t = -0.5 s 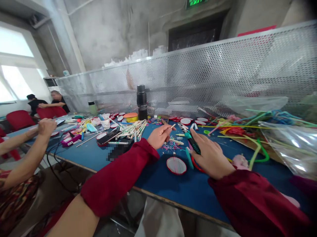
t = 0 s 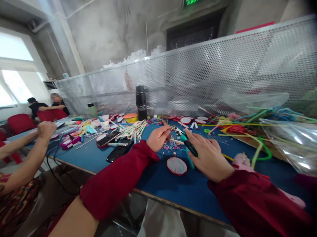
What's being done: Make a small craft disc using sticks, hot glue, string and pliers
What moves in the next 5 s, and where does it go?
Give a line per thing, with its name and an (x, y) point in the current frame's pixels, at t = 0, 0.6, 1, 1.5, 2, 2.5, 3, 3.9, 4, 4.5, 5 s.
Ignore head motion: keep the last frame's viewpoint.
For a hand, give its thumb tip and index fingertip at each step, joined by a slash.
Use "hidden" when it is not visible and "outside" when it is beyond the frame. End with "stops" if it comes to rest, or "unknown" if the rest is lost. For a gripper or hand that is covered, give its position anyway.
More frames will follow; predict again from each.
left hand: (171, 130)/(174, 134) (171, 129)/(171, 135) (172, 131)/(170, 136) (173, 133)/(168, 140) (174, 133)/(169, 140) (174, 133)/(169, 136) (173, 133)/(170, 137) (173, 130)/(168, 139) stops
right hand: (189, 148)/(184, 130) (188, 148)/(182, 131) (184, 150)/(182, 137) (184, 152)/(182, 142) (186, 154)/(182, 145) (187, 154)/(183, 145) (187, 153)/(183, 142) (188, 154)/(183, 131) (188, 154)/(183, 131) (187, 153)/(183, 131) (184, 152)/(182, 136)

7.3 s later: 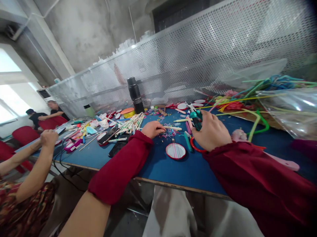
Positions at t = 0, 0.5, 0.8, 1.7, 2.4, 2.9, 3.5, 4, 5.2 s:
green-handled cutting pliers: (196, 118) (195, 118) (194, 119) (182, 128) stops
left hand: (164, 131)/(166, 131) (158, 134)/(159, 133) (157, 135)/(158, 134) (167, 116)/(166, 120) (169, 121)/(166, 122) (169, 120)/(166, 123) (168, 120)/(165, 122) stops
right hand: (193, 126)/(200, 111) (193, 126)/(198, 111) (191, 126)/(197, 112) (187, 136)/(180, 118) (182, 136)/(178, 120) (183, 137)/(178, 123) (185, 137)/(178, 121) stops

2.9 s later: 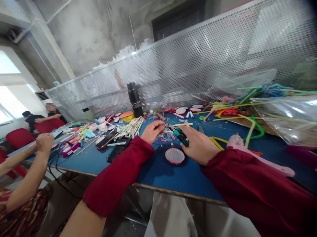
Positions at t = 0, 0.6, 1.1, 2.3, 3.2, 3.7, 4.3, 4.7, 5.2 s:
green-handled cutting pliers: (180, 135) (179, 133) (179, 133) (179, 134) (179, 136) (179, 135) (190, 134) hidden hidden
thin white craft stick: (163, 125) (162, 125) (162, 125) (162, 125) (161, 124) (160, 123) (165, 130) (174, 133) (175, 134)
right hand: (182, 142)/(176, 128) (184, 142)/(176, 126) (183, 142)/(176, 123) (182, 142)/(175, 124) (183, 144)/(175, 128) (183, 141)/(178, 123) (184, 130)/(187, 127) (177, 134)/(180, 138) (179, 134)/(180, 139)

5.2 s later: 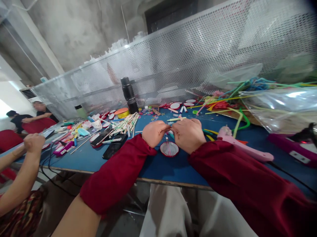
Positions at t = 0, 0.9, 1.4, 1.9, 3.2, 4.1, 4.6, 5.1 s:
green-handled cutting pliers: hidden (185, 133) (186, 131) (178, 125) hidden (174, 130) (174, 129) (176, 127)
thin white craft stick: (170, 128) (161, 121) (159, 119) (156, 115) (157, 118) (159, 121) stops
left hand: (170, 127)/(172, 129) (162, 121)/(165, 121) (160, 118)/(162, 122) (158, 115)/(159, 117) (159, 117)/(160, 119) (163, 119)/(162, 123) (163, 120)/(161, 127) (161, 121)/(164, 123)
right hand: (173, 128)/(174, 132) (186, 137)/(190, 129) (185, 134)/(191, 131) (176, 134)/(175, 120) unknown

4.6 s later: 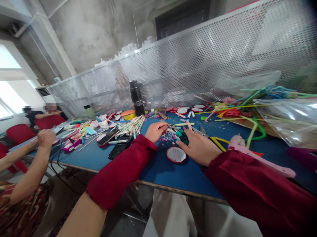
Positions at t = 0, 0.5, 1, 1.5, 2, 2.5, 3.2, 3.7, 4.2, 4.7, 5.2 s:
green-handled cutting pliers: (181, 135) (184, 132) (198, 126) (197, 139) (199, 146) stops
thin white craft stick: hidden hidden hidden hidden hidden (202, 123) (170, 126) (168, 125) (170, 125) stops
short cut stick piece: hidden hidden hidden hidden hidden hidden hidden hidden hidden (167, 139) (187, 130)
left hand: (170, 125)/(168, 131) (168, 126)/(171, 128) (164, 127)/(161, 134) (172, 119)/(173, 122) (195, 125)/(197, 124) (197, 127)/(200, 126) (165, 119)/(163, 121) (165, 125)/(160, 124) (168, 130)/(165, 126) (167, 128)/(164, 127) (171, 132)/(168, 130)
right hand: (177, 140)/(180, 135) (180, 136)/(185, 134) (191, 128)/(199, 126) (203, 137)/(207, 136) (221, 127)/(221, 123) (231, 125)/(229, 121) (179, 138)/(176, 140) (166, 141)/(163, 144) (172, 141)/(168, 143) (170, 144)/(168, 145) (188, 130)/(187, 130)

